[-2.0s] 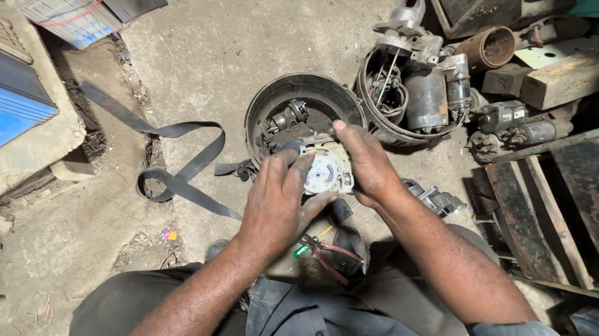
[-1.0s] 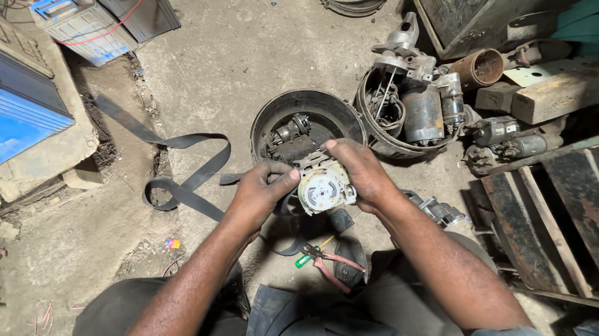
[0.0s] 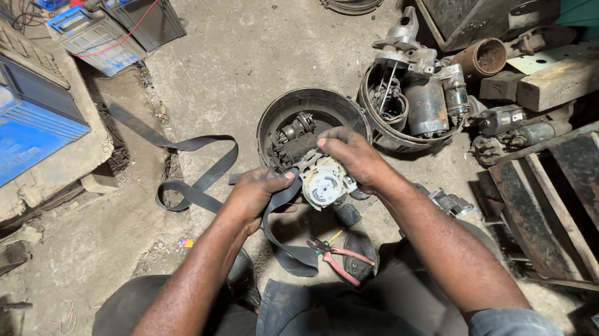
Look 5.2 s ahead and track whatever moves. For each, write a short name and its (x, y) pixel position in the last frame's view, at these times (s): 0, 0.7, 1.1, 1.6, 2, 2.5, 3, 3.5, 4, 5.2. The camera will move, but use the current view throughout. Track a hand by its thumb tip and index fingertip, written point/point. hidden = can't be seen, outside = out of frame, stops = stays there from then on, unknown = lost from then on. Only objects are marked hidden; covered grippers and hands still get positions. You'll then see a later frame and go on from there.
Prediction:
seat belt retractor with white gear and grey strap: (327, 181) (327, 181) (326, 181) (328, 179) (326, 179) (327, 177) (328, 176) (329, 176) (324, 179) (320, 170)
left hand: (290, 173)/(288, 180) (292, 173)/(289, 180) (292, 174)/(291, 178) (292, 171)/(290, 180) (294, 170)/(294, 178) (294, 172)/(289, 182) (293, 173)/(288, 181) (294, 174)/(290, 181) (294, 177)/(294, 186) (302, 201)/(289, 155)

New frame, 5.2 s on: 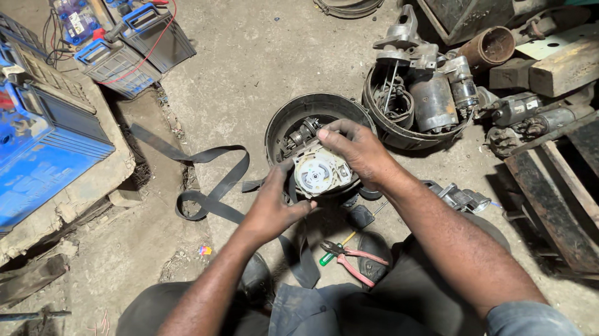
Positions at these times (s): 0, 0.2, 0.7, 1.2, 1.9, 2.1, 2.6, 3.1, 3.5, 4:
seat belt retractor with white gear and grey strap: (321, 172) (319, 173) (322, 172) (321, 171) (325, 166) (318, 164) (318, 168) (320, 171) (308, 163) (314, 167)
left hand: (306, 203)/(290, 159) (290, 191)/(289, 160) (291, 188)/(292, 162) (319, 208)/(294, 165) (313, 200)/(297, 162) (307, 196)/(292, 167) (305, 201)/(291, 154) (303, 202)/(293, 153) (300, 192)/(284, 152) (310, 195)/(290, 152)
right hand: (322, 134)/(320, 134) (320, 137)/(318, 137) (324, 136)/(323, 140) (326, 132)/(324, 137) (334, 123)/(323, 135) (334, 138)/(320, 134) (331, 168)/(318, 134) (336, 171)/(318, 138) (326, 200)/(322, 114) (334, 205)/(331, 109)

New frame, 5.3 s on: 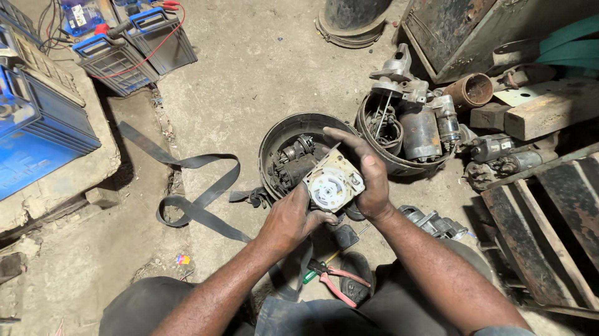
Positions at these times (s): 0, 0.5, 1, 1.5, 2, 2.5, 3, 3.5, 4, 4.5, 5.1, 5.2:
seat belt retractor with white gear and grey strap: (333, 184) (337, 181) (338, 181) (332, 187) (322, 201) (319, 207) (321, 212) (326, 205) (335, 201) (341, 210) stops
left hand: (333, 217)/(313, 182) (331, 215)/(308, 187) (330, 214)/(309, 186) (328, 225)/(302, 198) (315, 203)/(321, 183) (315, 202)/(314, 188) (311, 202)/(316, 190) (328, 211)/(315, 185) (345, 238)/(324, 180) (345, 241)/(328, 190) stops
right hand: (369, 156)/(334, 133) (373, 152)/(342, 136) (374, 156)/(342, 137) (363, 168)/(338, 146) (330, 170)/(311, 161) (323, 175)/(307, 166) (327, 176)/(307, 170) (336, 167)/(312, 167) (363, 172)/(332, 157) (375, 202)/(348, 170) (375, 193)/(340, 166) (373, 189)/(338, 163)

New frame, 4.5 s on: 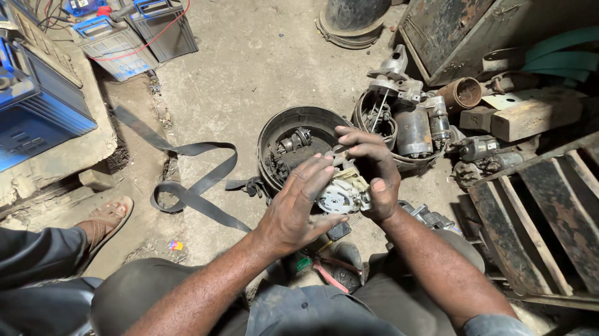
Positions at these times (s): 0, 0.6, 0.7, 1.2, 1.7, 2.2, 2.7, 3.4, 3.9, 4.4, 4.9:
seat belt retractor with white gear and grey strap: (343, 189) (343, 189) (341, 187) (335, 185) (339, 182) (338, 182) (372, 223) (387, 225) (387, 217) (374, 214) (375, 217)
left hand: (344, 222)/(332, 168) (346, 221)/(332, 168) (345, 220)/(330, 165) (336, 216)/(320, 163) (343, 215)/(325, 163) (342, 218)/(323, 154) (358, 251)/(380, 179) (369, 258)/(382, 185) (341, 222)/(385, 176) (334, 208)/(368, 175) (334, 210)/(371, 178)
right hand: (376, 181)/(351, 152) (377, 172)/(342, 148) (375, 168)/(341, 145) (366, 182)/(343, 148) (374, 160)/(344, 140) (371, 157)/(348, 139) (407, 219)/(394, 191) (397, 260)/(424, 206) (384, 252)/(418, 200) (382, 251)/(403, 197) (377, 248)/(404, 202)

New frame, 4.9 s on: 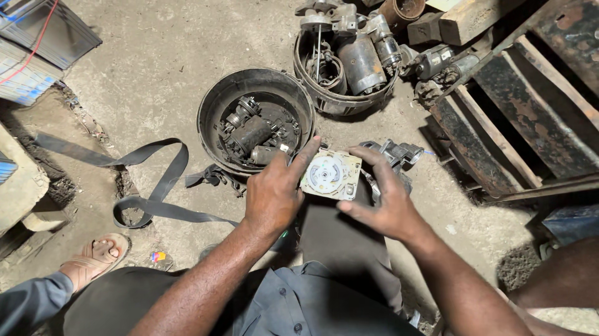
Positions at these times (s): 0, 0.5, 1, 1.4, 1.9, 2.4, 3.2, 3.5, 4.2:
left hand: (293, 180)/(316, 137) (302, 180)/(324, 140) (296, 177)/(329, 140) (295, 181)/(327, 138) (326, 212)/(323, 139) (334, 201)/(329, 154) (294, 183)/(311, 151) (307, 161)/(308, 150) (302, 159)/(293, 163)
right hand: (341, 202)/(354, 150) (354, 184)/(355, 154) (360, 184)/(346, 149) (363, 180)/(345, 146) (357, 180)/(347, 143) (355, 181)/(344, 143) (354, 182)/(339, 146) (350, 186)/(335, 147) (355, 181)/(336, 148)

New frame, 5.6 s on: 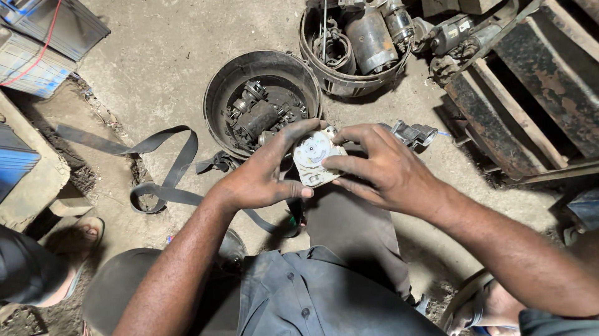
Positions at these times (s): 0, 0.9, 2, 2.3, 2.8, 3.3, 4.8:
seat belt retractor with white gear and grey strap: (318, 157) (318, 157) (324, 153) (325, 154) (327, 155) (329, 160) (337, 169)
left hand: (312, 200)/(316, 121) (322, 194)/(317, 123) (333, 188)/(316, 127) (331, 187)/(315, 127) (326, 183)/(317, 131) (324, 185)/(315, 130) (324, 189)/(326, 142)
right hand: (340, 185)/(328, 162) (337, 190)/(329, 159) (346, 180)/(333, 160) (347, 181)/(337, 159) (345, 188)/(346, 162) (349, 180)/(349, 141) (345, 185)/(358, 154)

